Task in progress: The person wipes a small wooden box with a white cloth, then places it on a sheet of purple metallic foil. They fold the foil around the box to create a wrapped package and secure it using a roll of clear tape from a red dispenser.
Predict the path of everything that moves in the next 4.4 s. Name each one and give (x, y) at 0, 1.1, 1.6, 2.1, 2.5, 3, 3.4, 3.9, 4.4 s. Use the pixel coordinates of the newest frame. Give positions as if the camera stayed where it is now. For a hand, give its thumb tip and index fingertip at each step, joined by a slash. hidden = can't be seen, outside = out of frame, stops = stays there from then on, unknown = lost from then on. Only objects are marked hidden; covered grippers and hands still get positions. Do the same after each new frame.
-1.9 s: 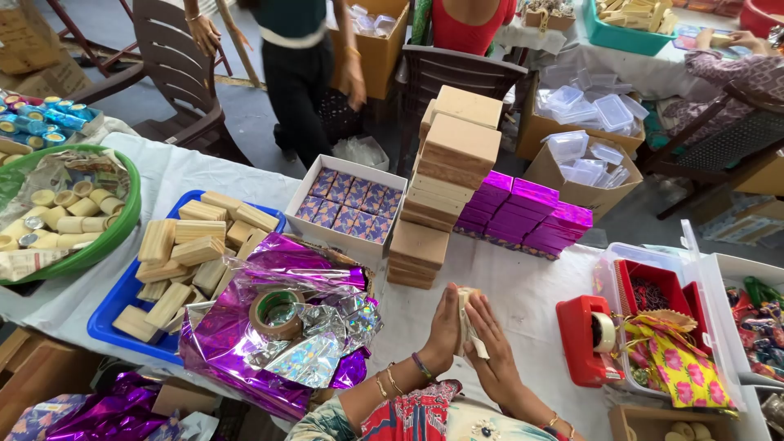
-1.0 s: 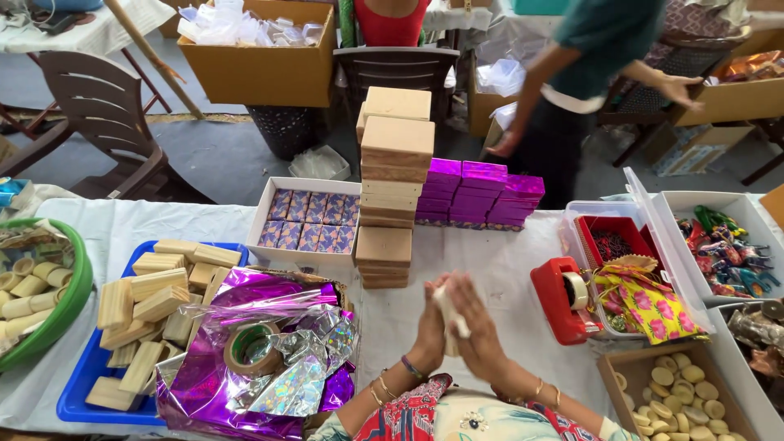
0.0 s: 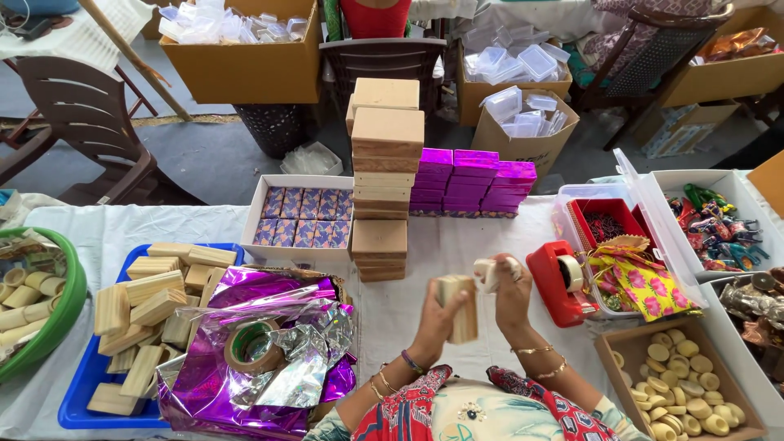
small wooden box with two round holes: (463, 311) (460, 304) (477, 280) (480, 307) (471, 313) (451, 265) (493, 310) (452, 265) (447, 264)
white cloth: (490, 273) (469, 280) (450, 315) (503, 275) (476, 288) (469, 300) (501, 265) (472, 290) (456, 306)
left hand: (464, 292)/(455, 285) (472, 307)/(469, 286) (475, 312)/(468, 279) (485, 321)/(470, 286) (464, 292)/(474, 283) (441, 277)/(448, 261) (472, 299)/(498, 301) (440, 275)/(448, 270) (431, 270)/(450, 263)
right hand: (503, 259)/(489, 262) (469, 283)/(459, 259) (445, 320)/(430, 298) (499, 269)/(484, 268) (475, 295)/(473, 271) (464, 308)/(464, 275) (500, 260)/(483, 263) (470, 293)/(472, 267) (455, 314)/(462, 275)

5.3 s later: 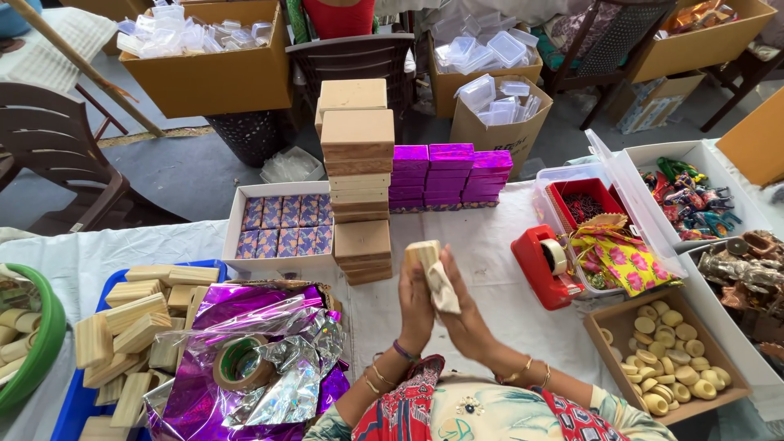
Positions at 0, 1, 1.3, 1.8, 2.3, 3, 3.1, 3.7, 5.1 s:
small wooden box with two round holes: (425, 257) (448, 256) (489, 295) (487, 266) (480, 264) (477, 274) (473, 261) (497, 293) (466, 259)
white cloth: (442, 288) (471, 283) (501, 242) (497, 303) (498, 298) (494, 271) (487, 298) (502, 245) (489, 294)
left hand: (413, 267)/(429, 254) (440, 257)/(443, 248) (480, 281)/(478, 275) (478, 265)/(471, 247) (465, 267)/(484, 252) (468, 269)/(475, 251) (460, 260)/(465, 242) (477, 274)/(486, 260) (453, 249)/(457, 242)
right hand: (437, 303)/(447, 255) (455, 292)/(465, 253) (492, 250)/(495, 220) (471, 315)/(462, 286) (481, 308)/(487, 261) (479, 279)/(487, 242) (475, 302)/(485, 261) (493, 243)/(481, 226) (478, 300)/(484, 257)

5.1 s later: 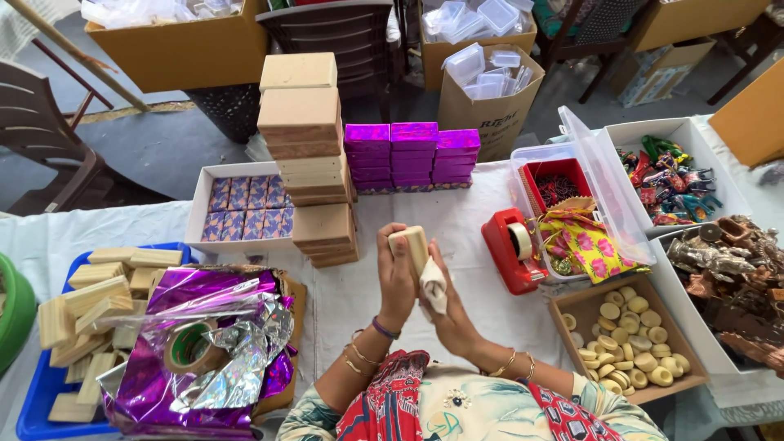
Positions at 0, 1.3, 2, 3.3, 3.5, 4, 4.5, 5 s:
small wooden box with two round holes: (413, 249) (431, 256) (471, 284) (435, 270) (456, 287) (464, 262) (441, 261) (431, 279)
wooden box lid: hidden (431, 246) (463, 278) (429, 264) (451, 279) (453, 264) (422, 273) (407, 300)
white cloth: (432, 285) (475, 237) (506, 231) (555, 281) (560, 286) stops
left hand: (397, 239)/(406, 231) (424, 253)/(402, 240) (462, 278)/(465, 265) (419, 256)/(425, 249) (441, 268)/(452, 264) (435, 292)/(445, 270) (453, 316)/(451, 278) (408, 312)/(408, 265)
right hand: (424, 291)/(433, 246) (470, 232)/(457, 236) (506, 221)/(496, 220) (529, 292)/(536, 281) (469, 294)/(466, 243) (466, 269)/(460, 249) (451, 270)/(452, 246) (441, 290)/(444, 263)

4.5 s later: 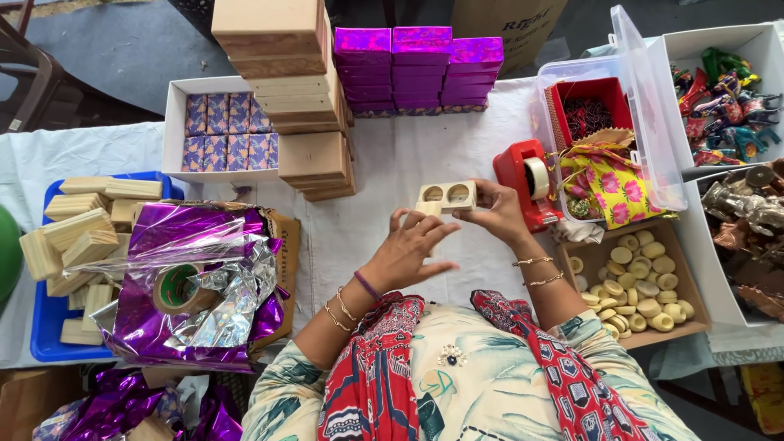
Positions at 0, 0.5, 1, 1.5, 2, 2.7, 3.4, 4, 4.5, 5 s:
small wooden box with two round holes: (447, 196) (435, 213) (419, 215) (419, 215) (419, 215) (419, 215) (419, 215) (419, 215) (418, 216) (426, 221)
wooden box lid: (425, 212) (409, 236) (400, 232) (392, 226) (379, 233) (379, 233) (379, 233) (379, 233) (379, 233) (412, 203)
round wooden cap: hidden hidden hidden hidden (487, 235) (429, 212) (429, 212) (425, 213) (422, 214) (427, 217)
left hand: (455, 268)/(456, 227) (408, 254)/(409, 204) (385, 238)/(407, 212) (399, 239)/(400, 207) (373, 260)/(363, 236) (375, 269)/(365, 245) (380, 255)/(376, 233) (368, 263)/(356, 241) (359, 245)/(365, 246) (420, 227)/(405, 186)
right hand: (457, 214)/(461, 186) (445, 232)/(450, 202) (519, 229)/(521, 222) (595, 258)/(608, 239) (490, 239)/(488, 231) (441, 222)/(439, 204) (589, 251)/(601, 243) (400, 219)/(402, 208) (416, 228)/(423, 200) (425, 233)/(438, 194)

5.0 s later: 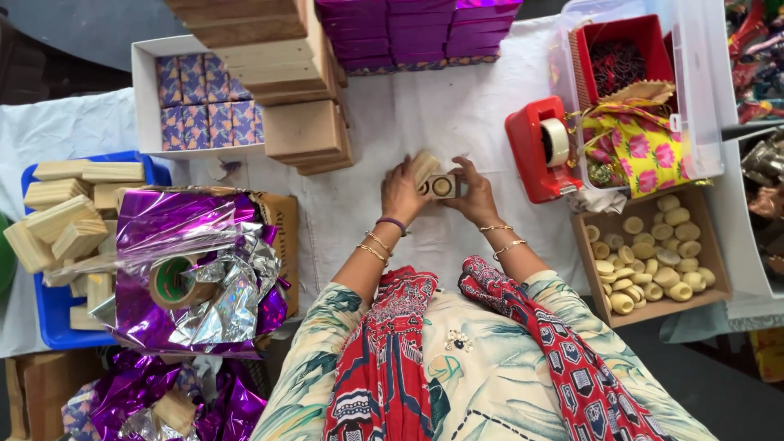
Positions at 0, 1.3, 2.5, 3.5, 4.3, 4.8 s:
small wooden box with two round holes: (439, 186) (390, 191) (390, 191) (390, 191) hidden hidden
wooden box lid: (423, 168) (386, 187) (386, 187) (386, 187) hidden hidden
purple metallic foil sheet: hidden hidden hidden outside (357, 226) (413, 212)
left hand: (432, 197)/(416, 151) (222, 303)/(195, 301) (217, 268)/(219, 261) outside (317, 241)/(322, 190) (353, 171)/(365, 178)
right hand: (438, 203)/(453, 160) (275, 269)/(266, 263) (240, 267)/(208, 228) (229, 271)/(194, 251) (377, 203)/(376, 195) (437, 194)/(433, 191)

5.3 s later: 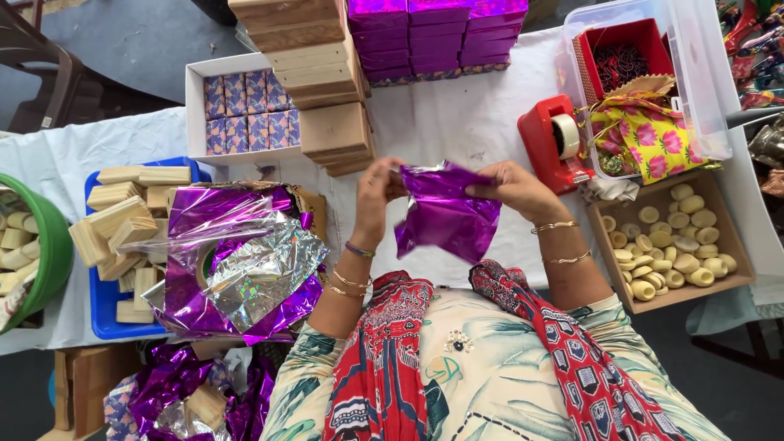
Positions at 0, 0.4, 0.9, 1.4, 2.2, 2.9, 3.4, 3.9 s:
purple metallic foil sheet: (447, 213) (475, 205) (465, 234) (465, 217) (448, 172) (433, 184) (439, 170) (436, 170)
left hand: (396, 173)/(400, 171) (436, 198)/(421, 147) (446, 215)/(477, 149) (460, 207)/(457, 125) (455, 213)/(391, 184) (464, 193)/(455, 174) (468, 194)/(467, 184) (462, 192)/(460, 180)
right hand: (469, 195)/(462, 193) (500, 174)/(521, 134) (488, 191)/(483, 184) (488, 186)/(491, 182) (497, 175)/(498, 176) (479, 190)/(484, 184) (479, 183)/(484, 181) (485, 183)/(484, 174)

